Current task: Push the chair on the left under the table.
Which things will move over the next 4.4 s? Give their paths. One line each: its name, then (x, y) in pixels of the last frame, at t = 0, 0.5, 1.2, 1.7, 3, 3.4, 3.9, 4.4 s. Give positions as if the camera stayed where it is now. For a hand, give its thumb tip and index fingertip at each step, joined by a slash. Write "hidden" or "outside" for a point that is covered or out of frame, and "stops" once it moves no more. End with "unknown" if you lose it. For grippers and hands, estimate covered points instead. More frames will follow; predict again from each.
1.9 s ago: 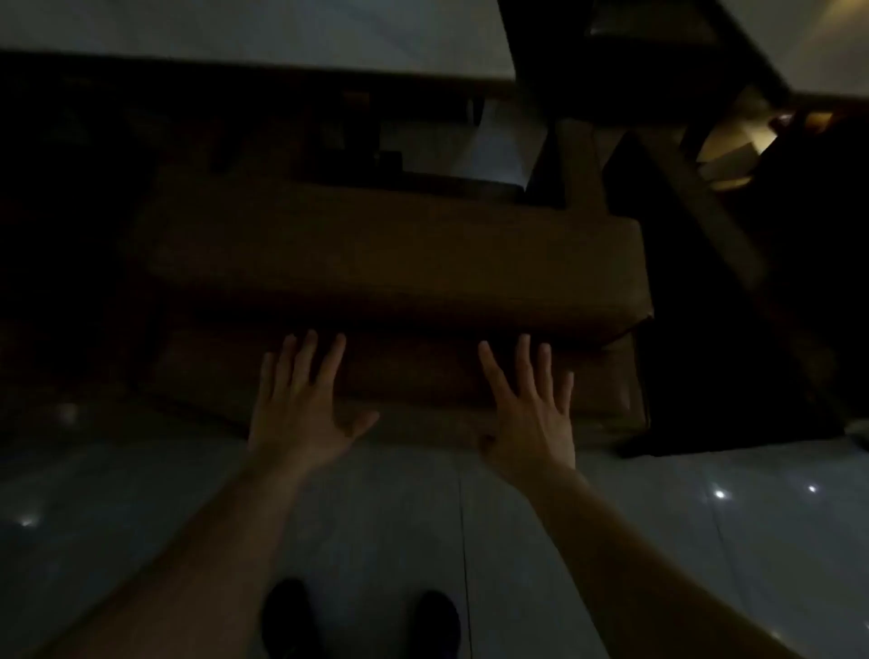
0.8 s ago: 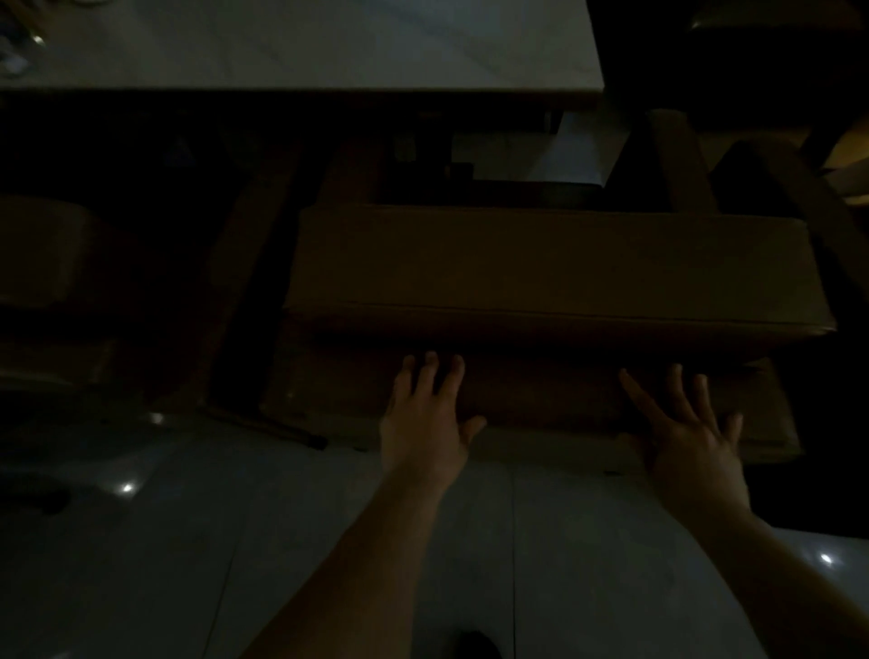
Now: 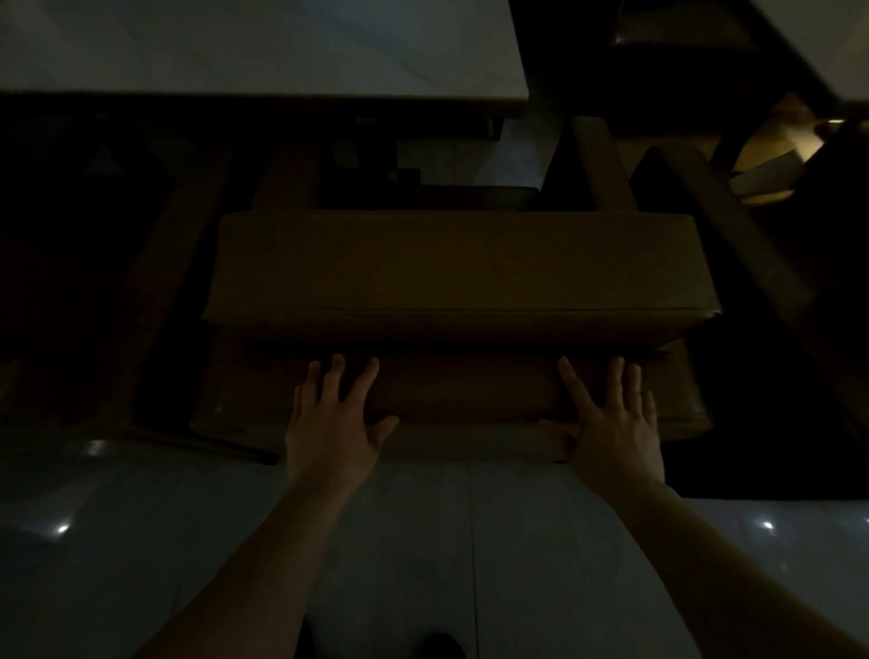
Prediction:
brown leather armchair: (787, 319) (787, 319) (787, 319) (787, 319) outside outside outside outside
left hand: (395, 410)/(371, 355) (401, 415)/(374, 355) outside outside outside outside outside outside
right hand: (545, 416)/(573, 357) (547, 432)/(574, 367) outside outside outside outside outside outside

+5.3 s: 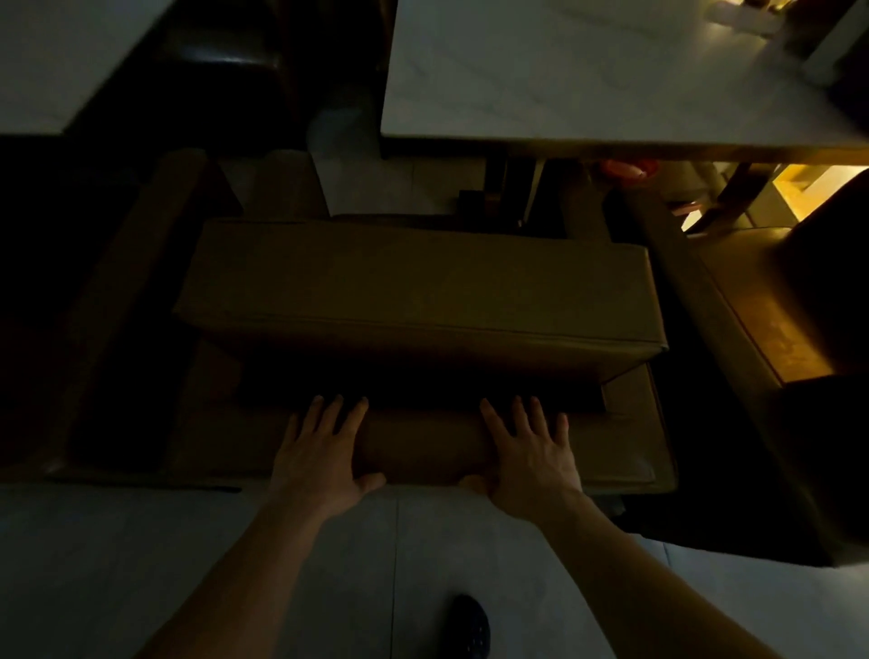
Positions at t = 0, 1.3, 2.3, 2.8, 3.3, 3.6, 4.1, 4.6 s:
brown leather armchair: (424, 312) (329, 311) stops
brown leather armchair: (794, 353) (794, 353) (794, 353) (794, 353) (790, 369) (795, 359) (842, 381) outside
left hand: (389, 468)/(363, 388) outside outside outside outside outside outside outside
right hand: (460, 474)/(486, 393) outside outside outside outside outside outside outside

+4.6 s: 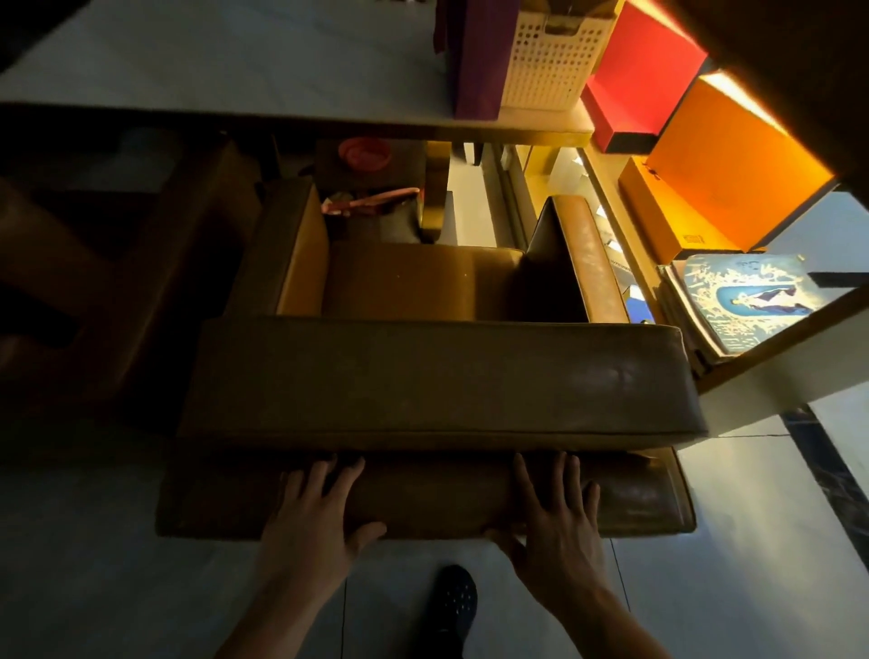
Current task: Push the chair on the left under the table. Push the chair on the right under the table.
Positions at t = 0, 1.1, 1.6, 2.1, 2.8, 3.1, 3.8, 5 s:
brown leather armchair: (441, 380) (431, 273) (432, 281) (430, 276) (451, 281) stops
left hand: (388, 528)/(361, 465) (398, 362)/(372, 322) (395, 372)/(372, 330) (399, 360)/(373, 319) (363, 364)/(336, 319) (288, 385)/(262, 314) outside outside
right hand: (484, 524)/(521, 455) (475, 363)/(503, 310) (475, 372)/(503, 321) (476, 362)/(502, 309) (456, 373)/(484, 323) (404, 391)/(440, 318) (32, 407)/(81, 304) outside

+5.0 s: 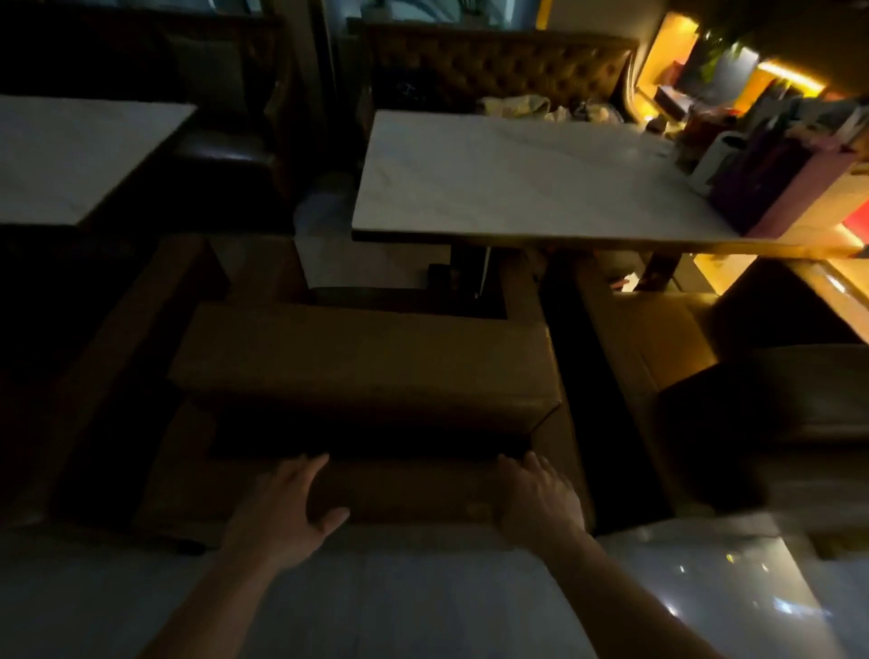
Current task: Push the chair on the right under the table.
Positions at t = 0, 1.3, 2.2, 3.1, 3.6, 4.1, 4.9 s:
brown leather armchair: (367, 380) (367, 369) (381, 361) (388, 358) (244, 335) stops
left hand: (350, 504)/(324, 446) (296, 496)/(279, 441) (307, 502)/(285, 448) (308, 498)/(288, 441) (307, 502)/(291, 437) (292, 627)/(288, 486) outside
right hand: (467, 504)/(497, 453) (428, 502)/(446, 453) (437, 501)/(454, 454) (436, 501)/(453, 452) (423, 513)/(450, 452) (400, 612)/(457, 484) outside/(23, 519)

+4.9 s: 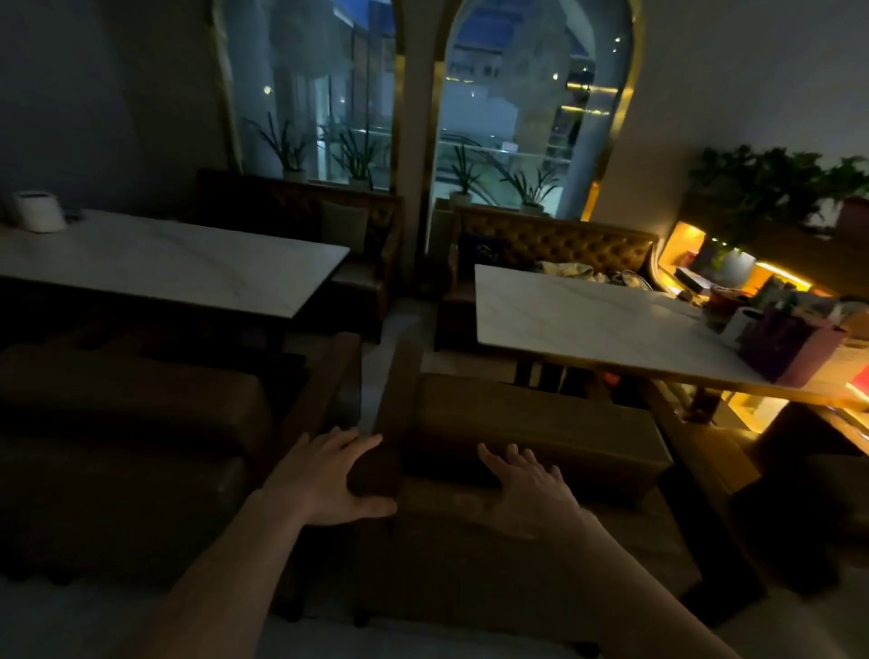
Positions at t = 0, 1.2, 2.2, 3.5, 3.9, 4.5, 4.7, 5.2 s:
brown leather armchair: (136, 448) (136, 448) (210, 432) (191, 447) (205, 435) stops
left hand: (397, 506)/(380, 431) outside (10, 456)/(29, 418) outside/(6, 438) outside/(19, 419) stops
right hand: (451, 505)/(482, 443) (20, 436)/(100, 396) (81, 466)/(137, 432) (61, 482)/(111, 455) (71, 468)/(120, 444) (63, 467)/(117, 451) (64, 466)/(118, 447) (71, 472)/(117, 443)

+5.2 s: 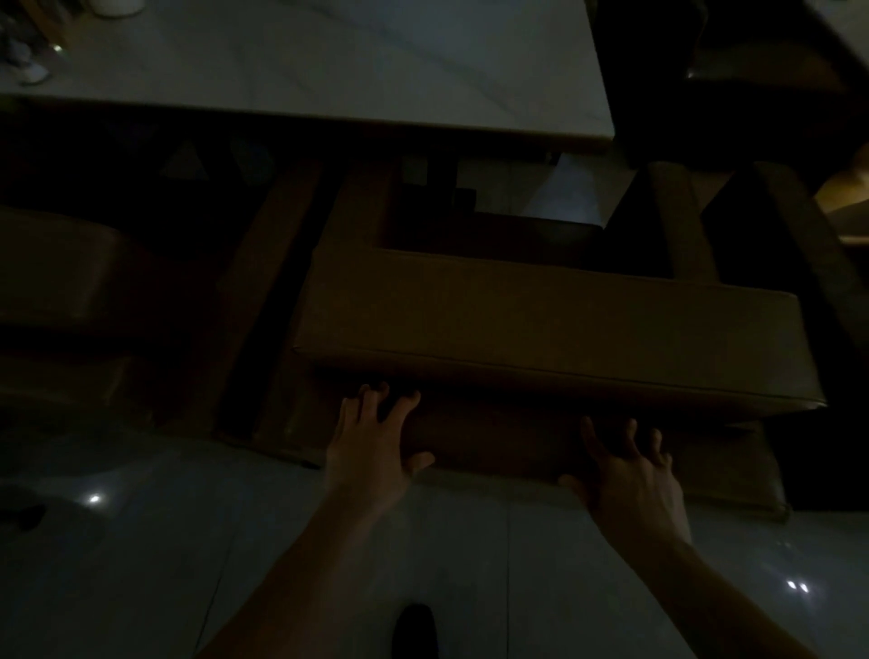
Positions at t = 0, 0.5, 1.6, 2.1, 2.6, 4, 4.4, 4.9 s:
brown leather armchair: (543, 340) (527, 347) (749, 335) stops
brown leather armchair: (815, 279) (815, 279) (815, 279) (815, 279) (815, 279) outside outside outside
left hand: (433, 449)/(415, 387) (434, 451)/(416, 387) outside outside outside outside outside outside
right hand: (563, 471)/(587, 413) (562, 476)/(587, 412) outside outside outside outside outside outside

